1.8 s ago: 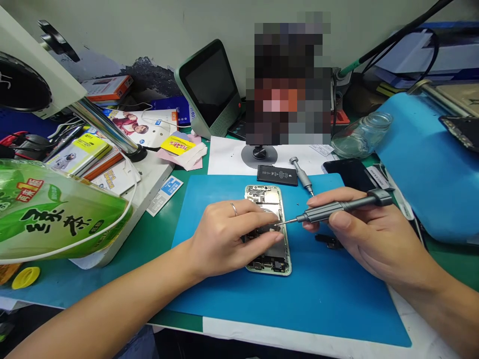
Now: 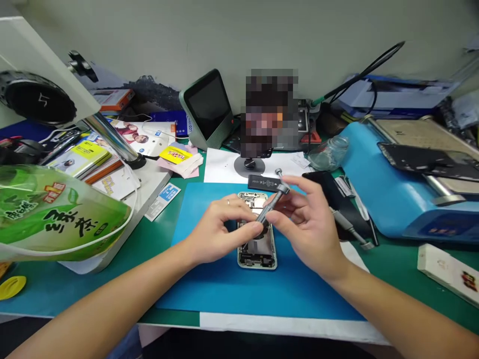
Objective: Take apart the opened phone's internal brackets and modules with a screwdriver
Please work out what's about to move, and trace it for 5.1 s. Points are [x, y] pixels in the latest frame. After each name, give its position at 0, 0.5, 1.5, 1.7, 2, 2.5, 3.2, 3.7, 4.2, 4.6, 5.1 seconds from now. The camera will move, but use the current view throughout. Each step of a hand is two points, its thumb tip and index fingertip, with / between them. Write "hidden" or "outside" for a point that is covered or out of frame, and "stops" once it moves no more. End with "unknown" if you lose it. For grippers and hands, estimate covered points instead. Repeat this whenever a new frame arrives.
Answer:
long grey precision screwdriver: [271, 203] [271, 204] [279, 209] [274, 212] [267, 227] [265, 227] [265, 229] [265, 230] [266, 243] [261, 240] [262, 245]
left hand: [266, 224]/[262, 233] [263, 218]/[262, 226] [251, 263]/[256, 199] [251, 263]/[250, 217] [236, 260]/[227, 257] [230, 258]/[230, 256] [232, 263]/[244, 252] [233, 262]/[244, 251] [232, 263]/[244, 250] [232, 264]/[244, 251] [234, 264]/[247, 254]
right hand: [265, 211]/[280, 178] [266, 211]/[277, 177] [271, 217]/[286, 183] [267, 223]/[280, 188] [263, 240]/[268, 209] [262, 236]/[261, 205] [263, 240]/[260, 208] [263, 239]/[261, 207] [267, 250]/[251, 230] [271, 246]/[253, 228] [275, 245]/[263, 244]

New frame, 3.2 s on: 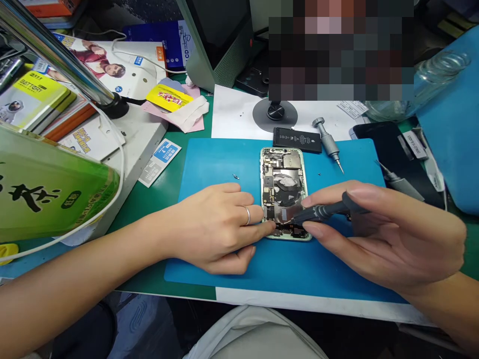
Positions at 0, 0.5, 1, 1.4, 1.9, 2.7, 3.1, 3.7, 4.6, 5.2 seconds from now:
long grey precision screwdriver: [323, 210] [322, 211] [316, 227] [315, 225] [311, 231] [314, 228] [315, 229] [419, 154] [381, 141] [376, 143]
left hand: [256, 243]/[270, 229] [257, 243]/[270, 228] [256, 243]/[269, 227] [256, 245]/[270, 227] [259, 245]/[274, 232] [259, 245]/[270, 236] [258, 241]/[274, 229] [261, 235]/[278, 221] [236, 173]/[250, 170] [240, 174]/[251, 175]
right hand: [305, 220]/[340, 177] [304, 218]/[342, 175] [312, 234]/[294, 208] [318, 229]/[322, 214] [330, 231]/[321, 233] [334, 235]/[323, 239] [323, 229]/[317, 234] [369, 159]/outside [356, 151]/[420, 94] [357, 150]/[409, 96]

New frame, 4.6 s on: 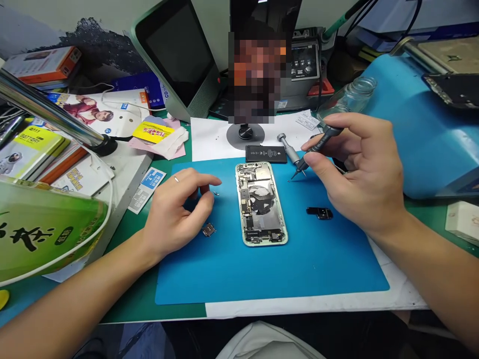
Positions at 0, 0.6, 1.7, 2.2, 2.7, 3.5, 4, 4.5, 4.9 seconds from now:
long grey precision screwdriver: [313, 152] [309, 154] [360, 138] [368, 138] [369, 138] [366, 139] [379, 136] [376, 129] [372, 130]
left hand: [209, 191]/[220, 187] [213, 191]/[222, 190] [299, 177]/[288, 172] [300, 177]/[295, 181] [296, 179]/[296, 178] [300, 178]/[297, 174] [300, 187]/[300, 190] [308, 191]/[286, 197] [310, 191]/[288, 194]
right hand: [302, 160]/[322, 119] [302, 160]/[314, 122] [353, 134]/[402, 93] [377, 131]/[403, 94] [372, 131]/[403, 96] [366, 142]/[395, 99] [382, 139]/[416, 96] [366, 122]/[436, 93] [361, 125]/[423, 95]

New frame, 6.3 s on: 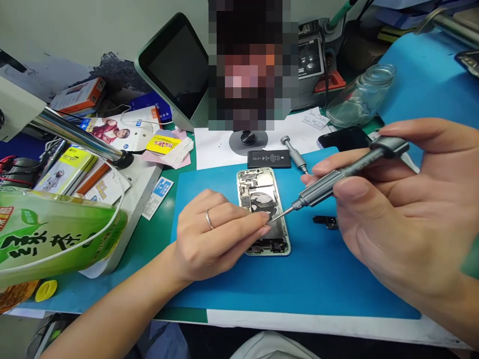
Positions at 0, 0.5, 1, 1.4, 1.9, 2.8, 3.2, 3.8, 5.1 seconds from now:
long grey precision screwdriver: [338, 178] [330, 182] [330, 182] [330, 185] [327, 186] [324, 187] [323, 187] [323, 187] [320, 189]
left hand: [262, 219]/[268, 219] [265, 221]/[269, 223] [264, 221]/[268, 221] [266, 223]/[270, 223] [268, 226]/[271, 224] stops
right hand: [327, 184]/[400, 135] [309, 190]/[378, 138] [310, 189]/[380, 141] [311, 194]/[381, 143] [305, 191]/[366, 142] [305, 195]/[366, 143] [302, 199]/[359, 144] [305, 199]/[360, 139] [304, 198]/[349, 139]

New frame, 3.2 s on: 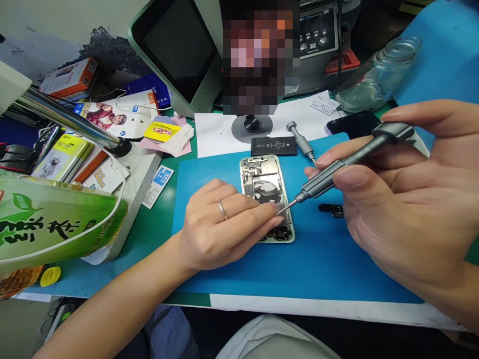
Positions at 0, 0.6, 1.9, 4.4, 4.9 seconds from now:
right hand: [316, 182]/[393, 113] [319, 182]/[390, 110] [319, 181]/[377, 111] unknown

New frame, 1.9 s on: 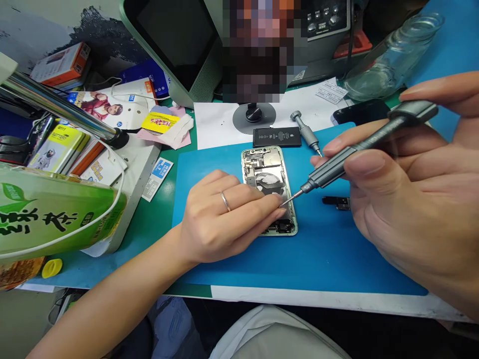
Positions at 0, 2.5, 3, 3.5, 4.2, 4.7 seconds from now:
long grey precision screwdriver: [353, 156] hidden hidden hidden [280, 201] [289, 200]
small metal bracket plate: [284, 200] [284, 203] [274, 206] [262, 208] stops
left hand: [280, 208]/[281, 200] [282, 209]/[279, 202] [276, 208]/[280, 204] [252, 210]/[256, 147] [251, 225]/[266, 171] [255, 222]/[268, 173]

